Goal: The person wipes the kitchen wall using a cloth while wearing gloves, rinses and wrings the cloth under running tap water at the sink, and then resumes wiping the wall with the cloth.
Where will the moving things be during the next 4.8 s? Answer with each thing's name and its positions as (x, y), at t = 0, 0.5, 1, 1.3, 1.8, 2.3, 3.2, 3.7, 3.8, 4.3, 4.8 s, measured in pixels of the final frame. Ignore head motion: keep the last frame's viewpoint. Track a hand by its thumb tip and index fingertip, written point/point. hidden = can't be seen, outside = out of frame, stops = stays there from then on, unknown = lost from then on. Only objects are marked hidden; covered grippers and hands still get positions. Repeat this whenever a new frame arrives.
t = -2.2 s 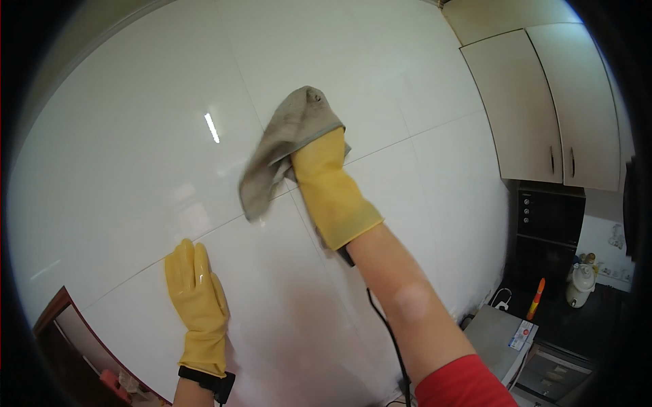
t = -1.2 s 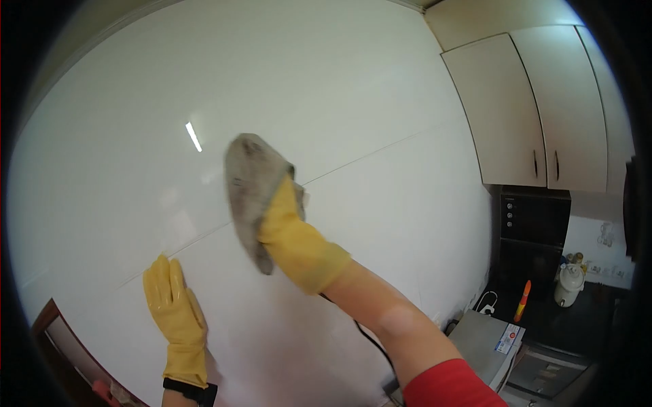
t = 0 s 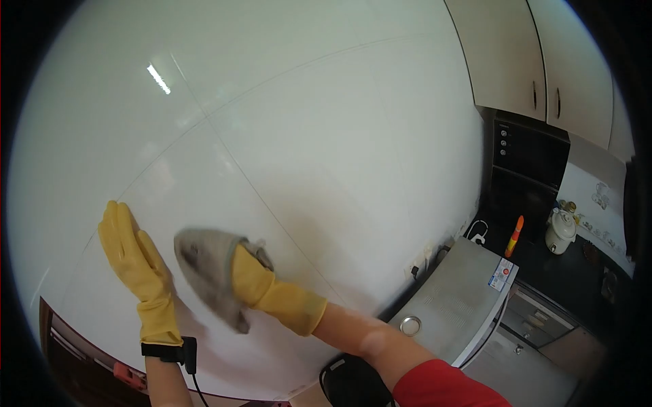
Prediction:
grey cleaning cloth: (209, 267) (415, 204) (295, 299) (343, 194) (125, 261) (210, 340) (231, 325) (235, 336) (240, 339) (220, 333) (156, 307)
left hand: (135, 230)/(123, 203) (133, 227)/(125, 201) (134, 227)/(124, 200) (132, 233)/(121, 207) (101, 348)/(84, 330) unknown
right hand: (215, 237)/(203, 217) (415, 187)/(408, 184) (282, 299)/(279, 295) (334, 179)/(329, 172) (116, 262)/(110, 235) (209, 333)/(203, 317) (219, 318)/(220, 310) (223, 329)/(225, 316) (225, 329)/(227, 317) (208, 322)/(208, 310) (146, 305)/(147, 296)

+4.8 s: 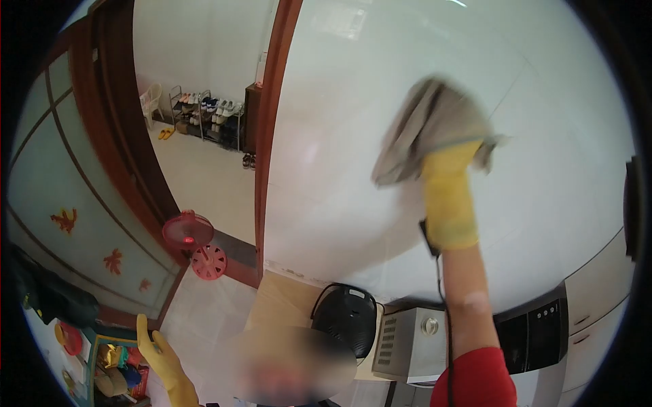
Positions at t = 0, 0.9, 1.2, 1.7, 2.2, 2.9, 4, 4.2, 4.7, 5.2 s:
grey cleaning cloth: (430, 124) (306, 233) (339, 176) (270, 217) (326, 76) (331, 183) (318, 194) stops
left hand: (152, 332)/(140, 316) (180, 349)/(171, 336) (168, 352)/(158, 340) (190, 358)/(179, 346) (180, 352)/(170, 340) (186, 362)/(178, 351) (185, 362)/(178, 352) (182, 366)/(175, 356) (187, 355)/(181, 345) (188, 353)/(182, 342)
right hand: (427, 110)/(432, 107) (297, 233)/(299, 227) (339, 174)/(344, 173) (279, 214)/(282, 211) (345, 60)/(342, 53) (350, 179)/(352, 174) (322, 192)/(326, 185) (332, 199)/(335, 190) (328, 198)/(329, 185) (329, 198)/(328, 183)

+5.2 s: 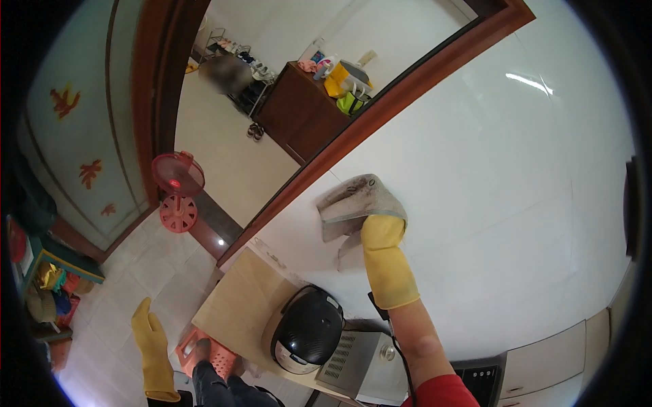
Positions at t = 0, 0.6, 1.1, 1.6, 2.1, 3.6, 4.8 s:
grey cleaning cloth: (357, 203) (458, 116) (321, 184) (278, 248) (368, 177) (273, 232) (264, 228)
left hand: (149, 313)/(145, 299) (152, 306)/(149, 291) (163, 319)/(160, 306) (166, 344)/(162, 334) (179, 319)/(177, 309) (265, 260)/(266, 247) (278, 237)/(277, 234)
right hand: (368, 208)/(372, 194) (479, 121)/(490, 104) (336, 167)/(336, 148) (275, 252)/(276, 247) (367, 176)/(374, 171) (273, 229)/(270, 224) (450, 213)/(453, 196)

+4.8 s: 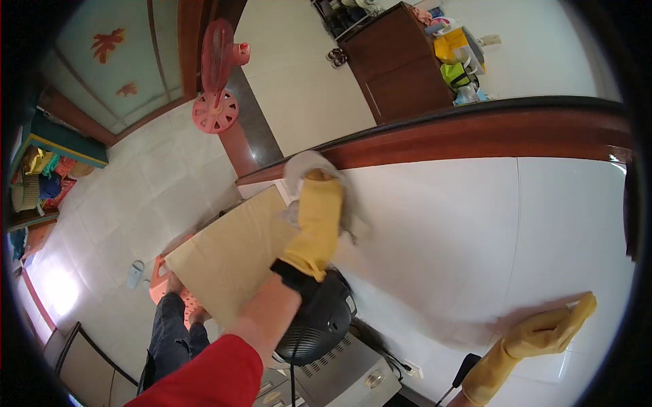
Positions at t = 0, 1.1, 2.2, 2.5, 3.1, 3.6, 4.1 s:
grey cleaning cloth: (311, 173) (470, 297) hidden (566, 387) (590, 325) (464, 389) (473, 309)
left hand: (326, 195)/(325, 190) (460, 321)/(457, 307) unknown
right hand: (568, 311)/(586, 295) (456, 402)/(430, 395) unknown

